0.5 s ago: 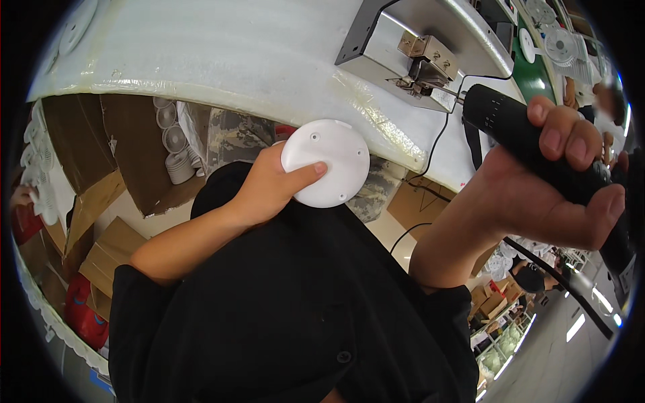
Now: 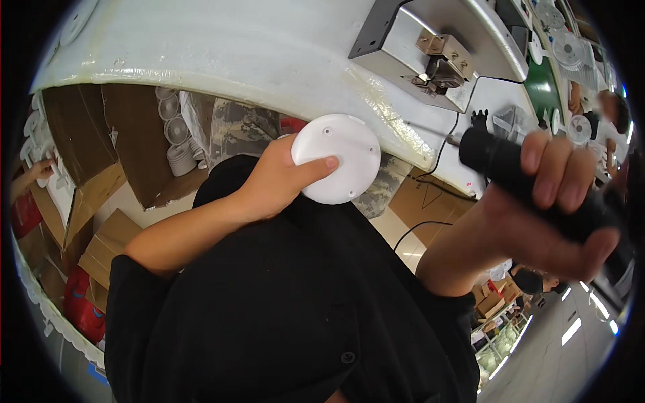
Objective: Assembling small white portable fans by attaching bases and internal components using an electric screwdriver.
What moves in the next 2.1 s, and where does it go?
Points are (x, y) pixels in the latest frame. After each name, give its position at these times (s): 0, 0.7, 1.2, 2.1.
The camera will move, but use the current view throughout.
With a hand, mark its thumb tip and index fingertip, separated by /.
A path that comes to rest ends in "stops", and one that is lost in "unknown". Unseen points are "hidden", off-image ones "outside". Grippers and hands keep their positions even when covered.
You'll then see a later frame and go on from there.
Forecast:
white portable fan with round base: (336, 158) (338, 158) (332, 154) (322, 146)
black electric screwdriver: (544, 191) (488, 209) (478, 201) (568, 171)
right hand: (601, 257)/(627, 161) (529, 269)/(553, 177) (505, 269)/(534, 170) (606, 231)/(624, 151)

